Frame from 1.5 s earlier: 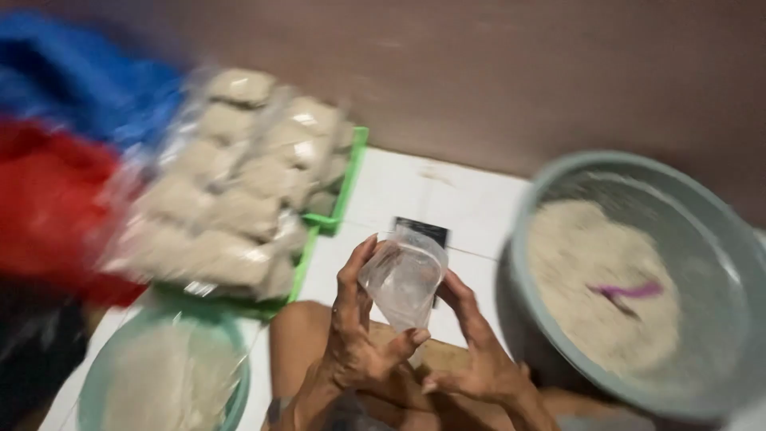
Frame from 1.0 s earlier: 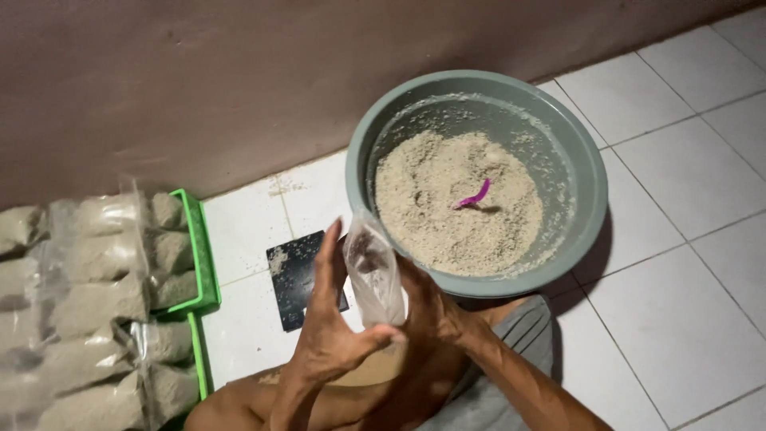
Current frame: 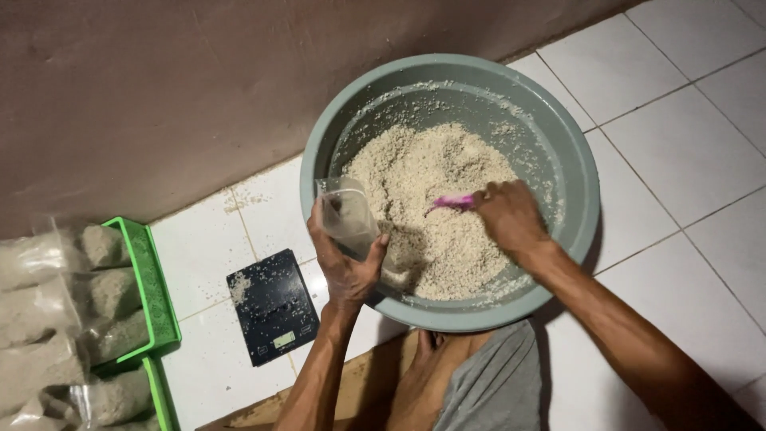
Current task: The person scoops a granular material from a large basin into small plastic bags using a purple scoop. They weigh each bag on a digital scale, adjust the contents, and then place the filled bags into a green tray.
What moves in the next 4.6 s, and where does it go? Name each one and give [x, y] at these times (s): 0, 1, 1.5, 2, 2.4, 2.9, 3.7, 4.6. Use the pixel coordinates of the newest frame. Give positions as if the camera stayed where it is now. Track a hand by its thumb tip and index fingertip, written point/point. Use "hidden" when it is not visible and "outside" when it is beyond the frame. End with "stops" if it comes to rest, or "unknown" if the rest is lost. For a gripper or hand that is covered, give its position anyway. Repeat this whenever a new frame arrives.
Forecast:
small clear plastic bag: [353, 224] [375, 219] [381, 215] [389, 212] [370, 212] [382, 210] stops
purple plastic scoop: [456, 202] [454, 193] [476, 172] [426, 169] [374, 207] [461, 166] [436, 219] [457, 152]
left hand: [389, 232]/[318, 196] [405, 239]/[345, 192] [409, 237]/[350, 191] [408, 236]/[355, 187] [407, 237]/[340, 186] [405, 235]/[353, 193] [407, 232]/[345, 186] [409, 233]/[348, 189]
right hand: [485, 214]/[479, 207] [462, 203]/[463, 206] [500, 176]/[493, 177] [447, 187]/[448, 188] [405, 221]/[403, 214] [498, 181]/[498, 172] [455, 230]/[457, 233] [477, 159]/[480, 161]

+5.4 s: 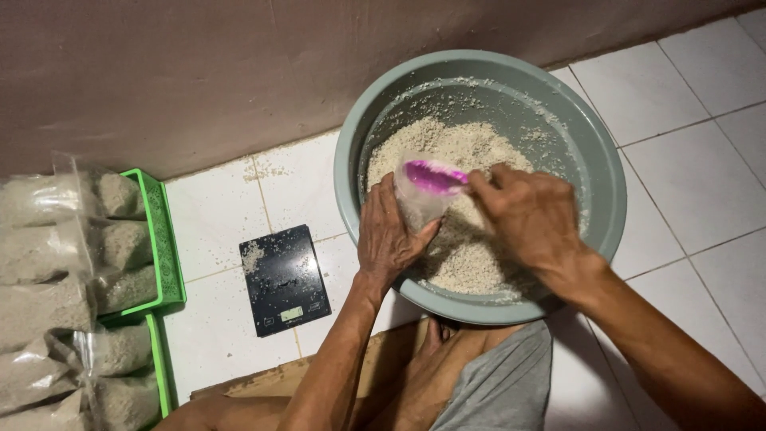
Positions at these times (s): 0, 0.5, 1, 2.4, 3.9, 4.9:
purple plastic scoop: [450, 180] [502, 209] [466, 239] [464, 150] [523, 210] [525, 157]
right hand: [480, 203]/[482, 192] [528, 224]/[530, 224] [484, 251]/[484, 257] [490, 161]/[490, 157] [541, 223]/[541, 226] [543, 165]/[547, 174]

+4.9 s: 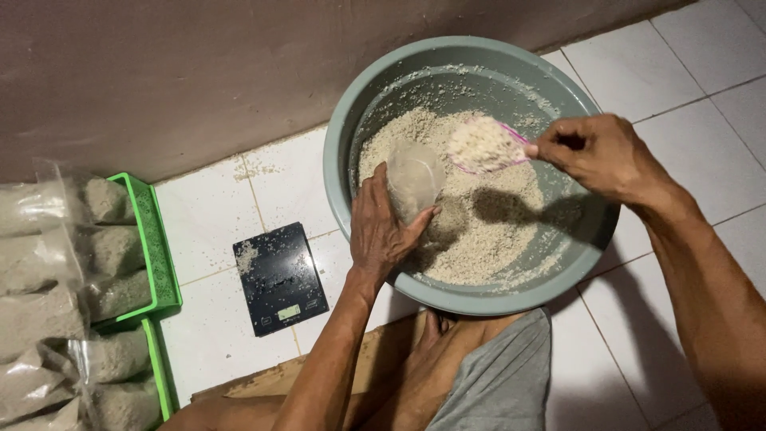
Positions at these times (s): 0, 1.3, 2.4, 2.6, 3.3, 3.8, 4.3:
purple plastic scoop: [515, 145] [499, 175] [519, 158] [497, 143] [451, 158] [493, 196] [453, 214]
right hand: [533, 152]/[538, 161] [519, 188]/[524, 188] [539, 164]/[540, 166] [516, 147]/[521, 142] [486, 172]/[491, 172] [520, 211]/[522, 202] [475, 220]/[476, 218]

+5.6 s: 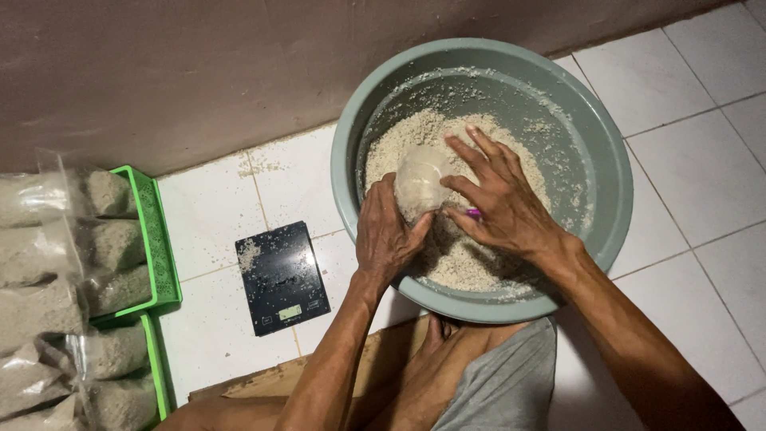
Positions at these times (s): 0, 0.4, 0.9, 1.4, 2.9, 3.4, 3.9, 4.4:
small clear plastic bag: [423, 183] [416, 178] [452, 169] [463, 172] [474, 173] [460, 177] [462, 182] [462, 187]
left hand: [432, 213]/[397, 175] [454, 222]/[387, 157] [478, 234]/[420, 165] [479, 240]/[427, 177] [489, 255]/[448, 181] [375, 180]/[355, 152] [461, 218]/[438, 180] [461, 230]/[447, 186]
right hand: [444, 211]/[444, 187] [430, 183]/[438, 180] [483, 162]/[486, 170] [500, 159]/[503, 174] [505, 149]/[505, 159] [522, 158]/[497, 169] [494, 170]/[494, 179] [516, 159]/[512, 166]

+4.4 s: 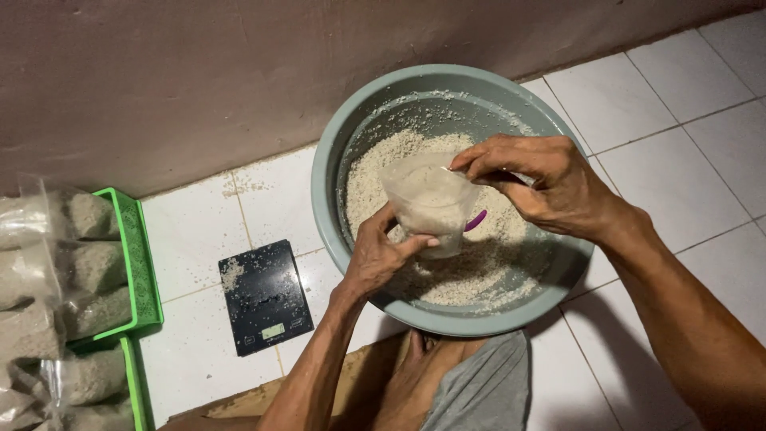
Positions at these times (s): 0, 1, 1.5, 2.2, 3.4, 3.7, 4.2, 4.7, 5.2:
small clear plastic bag: [430, 204] [397, 189] [371, 199] [371, 204] [405, 201] [411, 201] [411, 200] [407, 197] [406, 195]
purple plastic scoop: [474, 221] [474, 221] [474, 221] [474, 221] [494, 211] [528, 152] [465, 153] [466, 210] [456, 219]
left hand: [433, 244]/[420, 202] [443, 233]/[364, 191] [405, 235]/[353, 208] [401, 239]/[351, 210] [413, 241]/[373, 199] [407, 242]/[375, 203] [401, 245]/[373, 204] [414, 235]/[371, 200] [412, 229]/[367, 200]
right hand: [474, 177]/[470, 184] [431, 192]/[417, 182] [430, 252]/[427, 223] [393, 265]/[392, 244] [517, 213]/[507, 212] [556, 151]/[543, 146] [489, 147]/[492, 150] [449, 235]/[458, 233] [450, 216]/[452, 191]

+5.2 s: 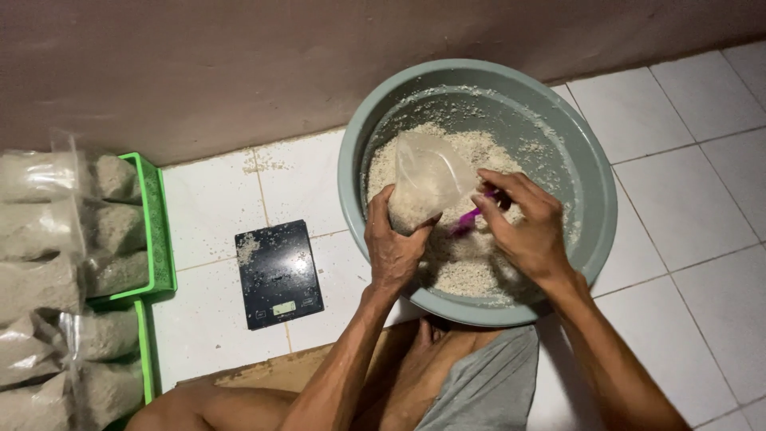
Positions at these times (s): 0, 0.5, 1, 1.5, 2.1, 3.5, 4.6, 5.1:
small clear plastic bag: [427, 182] [323, 196] [245, 247] stops
left hand: [436, 212]/[395, 180] [363, 234]/[291, 205] [169, 271]/[165, 245] [218, 253]/[223, 248] [218, 255]/[219, 248] [201, 309]/[205, 301] [213, 312]/[216, 302] [215, 309]/[220, 303]
right hand: [475, 202]/[480, 177] [356, 186]/[356, 189] [277, 228]/[269, 228] [280, 234]/[270, 233] [277, 234]/[269, 229] [346, 244]/[342, 230] [448, 215]/[437, 199] [489, 228]/[497, 228]

